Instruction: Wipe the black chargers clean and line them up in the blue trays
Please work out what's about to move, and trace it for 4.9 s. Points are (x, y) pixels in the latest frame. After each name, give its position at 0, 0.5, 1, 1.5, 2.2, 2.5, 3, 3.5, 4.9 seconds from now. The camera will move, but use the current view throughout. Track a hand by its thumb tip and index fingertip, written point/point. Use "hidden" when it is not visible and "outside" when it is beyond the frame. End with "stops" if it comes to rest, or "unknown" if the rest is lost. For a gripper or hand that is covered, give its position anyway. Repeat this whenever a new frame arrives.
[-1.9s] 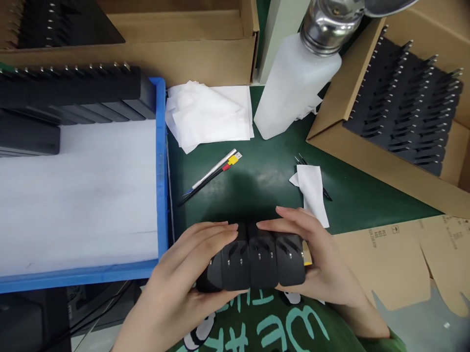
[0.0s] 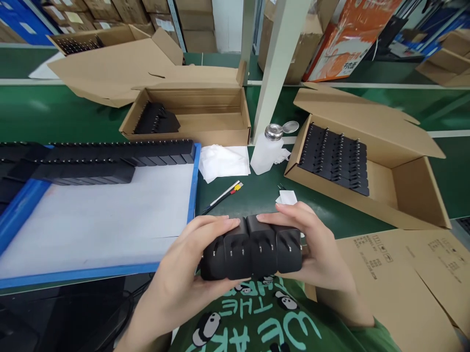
pair of black chargers: (226, 254) (225, 260) (223, 260) (227, 236) (231, 228) (229, 227) (230, 217) stops
pair of black chargers: (276, 248) (274, 252) (276, 261) (255, 234) (257, 229) (253, 237) (250, 241) stops
white wiping cloth: (287, 198) (287, 198) (287, 198) (287, 198) (275, 210) (262, 222) (246, 200) (240, 206) (256, 224)
left hand: (238, 267)/(233, 224) (237, 270)/(232, 227) (239, 274)/(228, 228) (236, 250)/(232, 215) (254, 244)/(219, 208) (256, 254)/(224, 209) (265, 255)/(245, 229) (254, 245)/(245, 235) (254, 241)/(246, 236)
right hand: (263, 262)/(274, 207) (263, 259)/(272, 210) (265, 267)/(276, 215) (246, 252)/(252, 212) (283, 220)/(280, 217) (266, 231)/(264, 231) (254, 209)/(252, 206) (241, 213)/(245, 214) (256, 228)/(264, 229)

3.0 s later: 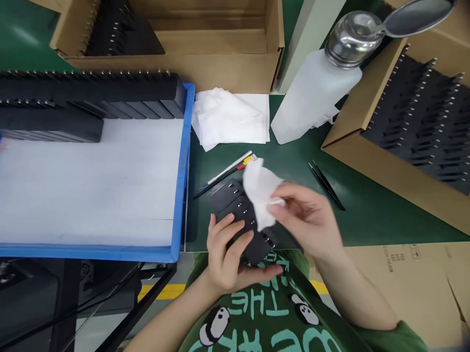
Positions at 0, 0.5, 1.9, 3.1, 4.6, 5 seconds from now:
pair of black chargers: (233, 206) (230, 202) (233, 204) (230, 202) (234, 236) (225, 264)
pair of black chargers: (259, 242) (261, 243) (260, 244) (261, 242) (276, 245) (284, 272)
white wiping cloth: (261, 191) (245, 193) (270, 221) (254, 202) (286, 185) (286, 185)
left hand: (278, 263)/(254, 231) (264, 244)/(254, 233) (264, 239)/(254, 235) (265, 241)/(253, 234) (237, 243)/(251, 216) (231, 268)/(244, 236)
right hand: (273, 204)/(269, 200) (250, 204)/(256, 208) (270, 228)/(284, 235) (242, 199)/(262, 198) (265, 251)/(271, 224) (270, 276)/(277, 244)

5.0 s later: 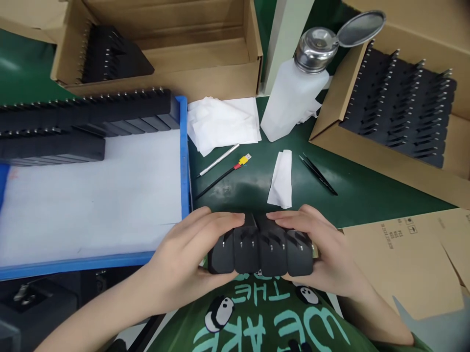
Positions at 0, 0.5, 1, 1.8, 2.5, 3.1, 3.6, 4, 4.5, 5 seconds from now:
pair of black chargers: (234, 250) (230, 228) (231, 228) (235, 228) hidden hidden hidden hidden hidden hidden
pair of black chargers: (285, 251) (267, 228) (267, 229) (267, 229) hidden hidden hidden hidden hidden (325, 331)
left hand: (239, 254)/(246, 224) (228, 251)/(221, 200) (231, 248)/(230, 208) (237, 240)/(239, 208) unknown
right hand: (274, 258)/(276, 228) (269, 252)/(280, 199) (270, 250)/(276, 204) (262, 244)/(264, 207) unknown

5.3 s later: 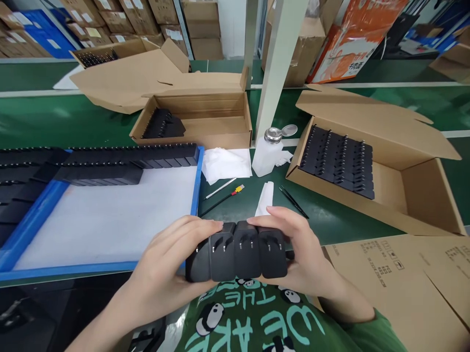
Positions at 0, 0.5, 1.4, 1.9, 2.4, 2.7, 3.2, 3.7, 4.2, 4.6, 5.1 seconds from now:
pair of black chargers: (211, 256) (225, 245) (216, 229) (176, 228) (196, 237) (206, 237) (195, 241) (198, 237) (230, 233) (235, 228) (235, 228)
pair of black chargers: (260, 252) (259, 241) (232, 228) (241, 218) (247, 231) (256, 232) (259, 230) (254, 230) (338, 218) (339, 223) (340, 217)
white wiping cloth: (264, 198) (264, 198) (264, 198) (264, 198) (264, 198) (264, 198) (264, 198) (264, 198) (264, 198) (274, 195) (341, 206)
left hand: (217, 259)/(224, 232) (227, 256)/(230, 231) (231, 248)/(230, 219) (155, 224)/(199, 209) (168, 230)/(211, 211) (169, 229)/(215, 213) (155, 231)/(205, 212) (167, 230)/(210, 211) (238, 241)/(233, 219) (264, 214)/(269, 207) (311, 201)/(306, 213)
right hand: (251, 269)/(267, 208) (243, 262)/(253, 214) (231, 255)/(236, 218) (281, 205)/(257, 201) (271, 211)/(248, 209) (273, 213)/(249, 209) (274, 211)/(251, 208) (276, 210)/(252, 208) (365, 216)/(337, 197) (354, 217)/(332, 201) (343, 210)/(320, 197)

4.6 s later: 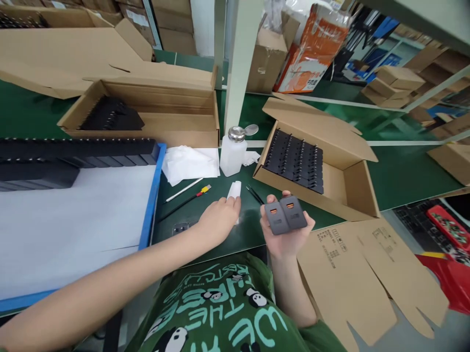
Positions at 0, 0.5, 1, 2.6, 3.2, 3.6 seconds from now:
pair of black chargers: (184, 231) (184, 231) (184, 231) (194, 232) (152, 240) hidden
pair of black chargers: (285, 215) (277, 210) (269, 200) (329, 161) stops
white wiping cloth: (234, 193) (280, 198) (264, 214) (232, 210) (228, 201) (176, 238)
left hand: (230, 214)/(236, 207) (267, 197)/(264, 209) (267, 229)/(262, 241) (202, 232)/(194, 216) (105, 222)/(169, 207) unknown
right hand: (304, 209)/(287, 197) (296, 204)/(279, 193) (286, 196)/(266, 190) (328, 156)/(331, 151) (238, 206)/(223, 202) (197, 262)/(167, 258)

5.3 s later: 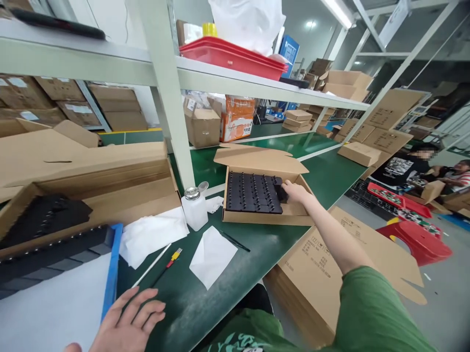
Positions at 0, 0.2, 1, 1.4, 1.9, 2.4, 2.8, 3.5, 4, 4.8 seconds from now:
row of black chargers: outside outside outside outside outside (190, 325) (189, 311) (189, 298) (170, 313) (156, 322)
right hand: (279, 189)/(282, 185) (270, 182)/(273, 176) unknown

